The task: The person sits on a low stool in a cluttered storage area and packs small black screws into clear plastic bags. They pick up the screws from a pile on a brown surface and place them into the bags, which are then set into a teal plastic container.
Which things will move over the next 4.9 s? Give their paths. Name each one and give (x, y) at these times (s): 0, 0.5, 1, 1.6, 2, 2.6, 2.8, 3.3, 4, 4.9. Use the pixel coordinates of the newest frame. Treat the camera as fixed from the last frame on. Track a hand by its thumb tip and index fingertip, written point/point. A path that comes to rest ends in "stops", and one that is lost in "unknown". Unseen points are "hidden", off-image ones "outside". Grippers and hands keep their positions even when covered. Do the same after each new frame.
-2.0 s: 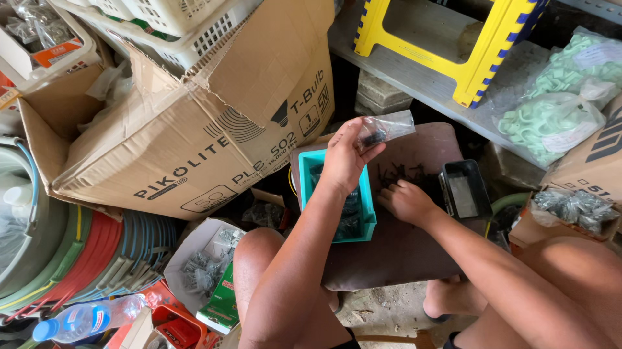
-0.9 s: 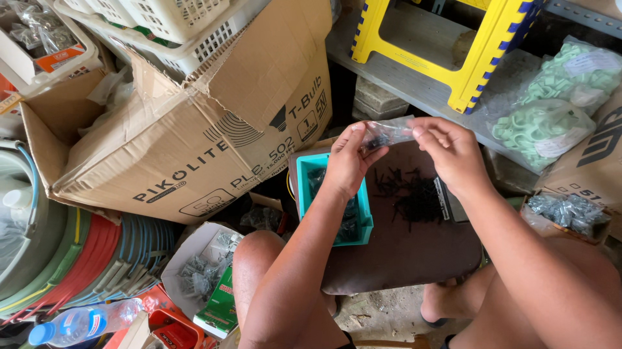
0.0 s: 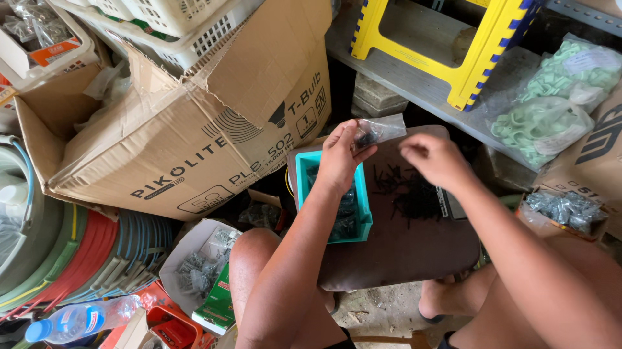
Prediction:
left hand: (353, 122)/(360, 123) (355, 121)/(363, 120) (349, 117)/(359, 114) (362, 121)/(372, 119) (367, 123)/(378, 121) (349, 121)/(357, 117) (350, 119)/(358, 116) (349, 119)/(358, 115) (357, 119)/(368, 117) (367, 122)/(376, 121)
right hand: (403, 148)/(402, 143) (388, 187)/(386, 189) (398, 137)/(399, 132) (416, 122)/(409, 116) (395, 143)/(388, 129) (397, 160)/(394, 158) (392, 185)/(391, 183) (406, 192)/(403, 193) (435, 115)/(444, 109) (394, 137)/(395, 122)

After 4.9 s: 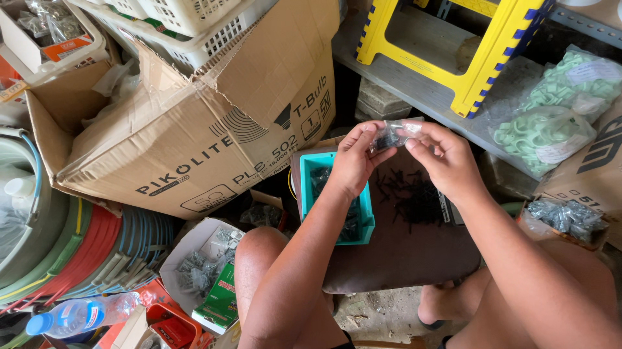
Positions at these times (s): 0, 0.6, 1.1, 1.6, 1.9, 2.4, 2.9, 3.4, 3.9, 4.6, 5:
clear plastic bag of black screws: (393, 136) (396, 140) (386, 130) (386, 131) (386, 130) (387, 128) (392, 132) (397, 132) (396, 137) (395, 138) (386, 147)
left hand: (372, 126)/(381, 125) (372, 130)/(381, 128) (359, 126)/(367, 123) (358, 127)/(366, 123) (358, 125)/(366, 123) (357, 124)/(367, 119) (362, 126)/(371, 121) (367, 129)/(377, 124) (371, 129)/(382, 127) (372, 130)/(382, 127) (366, 129)/(376, 129)
right hand: (399, 141)/(401, 127) (415, 140)/(417, 133) (415, 197)/(406, 195) (408, 205)/(404, 201) (408, 197)/(406, 200) (415, 153)/(407, 147) (439, 122)/(437, 116) (435, 125)/(428, 120) (412, 140)/(405, 127) (400, 150)/(404, 133) (424, 142)/(415, 144)

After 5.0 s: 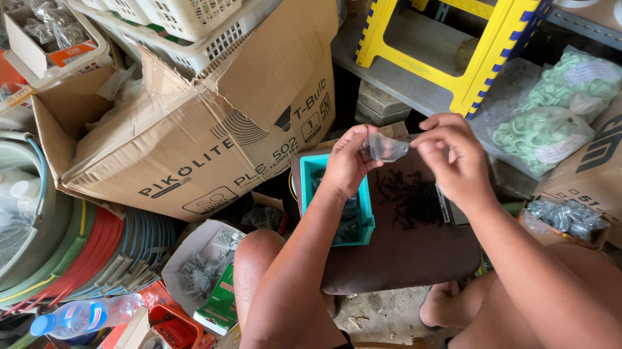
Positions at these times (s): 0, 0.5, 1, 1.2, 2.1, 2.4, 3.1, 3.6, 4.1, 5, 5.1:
clear plastic bag of black screws: (385, 147) (386, 172) (385, 172) (397, 164) (388, 140) (391, 138) (391, 145) (390, 145) stops
left hand: (364, 130)/(375, 129) (382, 140)/(394, 144) (381, 141)/(393, 145) (380, 140)/(391, 143) (362, 134)/(370, 132) (365, 134)/(373, 131) (374, 137)/(383, 135) (365, 137)/(373, 136) (361, 134)/(368, 132) stops
right hand: (421, 141)/(413, 143) (406, 218)/(400, 200) (407, 216)/(400, 207) (405, 212)/(402, 205) (409, 172)/(407, 167) (444, 121)/(439, 116) (403, 148)/(402, 135) (421, 141)/(417, 138) (403, 218)/(405, 224) (409, 179)/(406, 168) (419, 154)/(418, 148)

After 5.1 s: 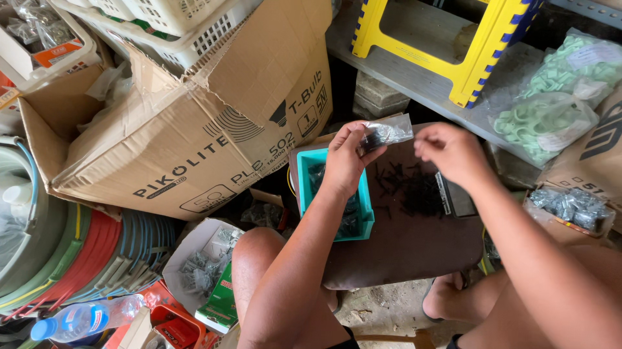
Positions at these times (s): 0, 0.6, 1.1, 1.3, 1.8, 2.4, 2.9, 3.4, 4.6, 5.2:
left hand: (359, 128)/(365, 124) (364, 130)/(371, 126) (367, 128)/(375, 126) (369, 130)/(375, 128) (355, 128)/(361, 125) (355, 127)/(361, 123) (358, 128)/(365, 124) (363, 130)/(370, 126) (368, 131)/(378, 128) (353, 129)/(361, 127)
right hand: (418, 146)/(417, 140) (419, 122)/(414, 120) (387, 143)/(385, 129) (396, 142)/(394, 132) (385, 197)/(385, 194) (396, 167)/(394, 166) (427, 119)/(430, 111) (413, 124)/(411, 122) (395, 135)/(396, 128) (397, 202)/(398, 198)

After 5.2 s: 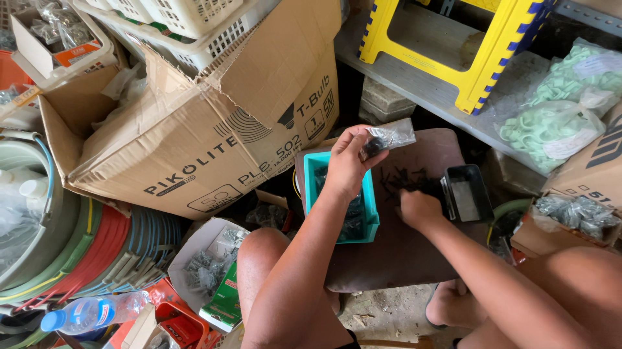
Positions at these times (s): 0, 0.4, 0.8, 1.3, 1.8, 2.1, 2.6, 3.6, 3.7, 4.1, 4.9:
clear plastic bag of black screws: (390, 137) (391, 135) (391, 135) (399, 138) (397, 138) (397, 138) (395, 140) (395, 148) (392, 148) (401, 139) (404, 146)
left hand: (362, 132)/(369, 129) (363, 131)/(370, 127) (363, 131)/(370, 127) (370, 131)/(377, 128) (373, 131)/(380, 128) (376, 131)/(381, 127) (376, 132)/(381, 130) (396, 139)/(396, 138) (394, 139)/(395, 137) (383, 133)/(387, 133) (400, 149)/(397, 140)
right hand: (403, 205)/(404, 201) (405, 197)/(404, 198) (419, 144)/(420, 136) (428, 125)/(424, 124) (418, 134)/(411, 124) (420, 134)/(414, 124) (411, 140)/(408, 127) (402, 144)/(404, 139) (403, 144)/(401, 138) (412, 137)/(426, 117) (418, 140)/(414, 136)

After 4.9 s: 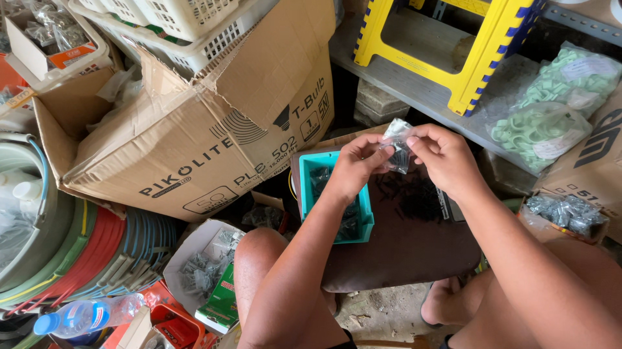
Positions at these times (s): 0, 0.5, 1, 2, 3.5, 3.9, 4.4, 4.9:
clear plastic bag of black screws: (397, 146) (379, 164) (336, 179) hidden hidden hidden hidden hidden
empty clear plastic bag: hidden hidden hidden hidden (416, 146) (378, 152) (383, 169) (381, 159)
left hand: (393, 150)/(390, 141) (372, 152)/(369, 148) (307, 125)/(313, 124) (348, 137)/(354, 138) (398, 157)/(393, 157) (377, 141)/(382, 146) (388, 153)/(387, 158) (381, 154)/(387, 154)
right hand: (410, 140)/(407, 136) (383, 172)/(371, 149) (338, 174)/(337, 166) (401, 166)/(403, 168) (438, 155)/(443, 149) (399, 196)/(400, 188) (408, 211)/(403, 201) (404, 202)/(404, 203)

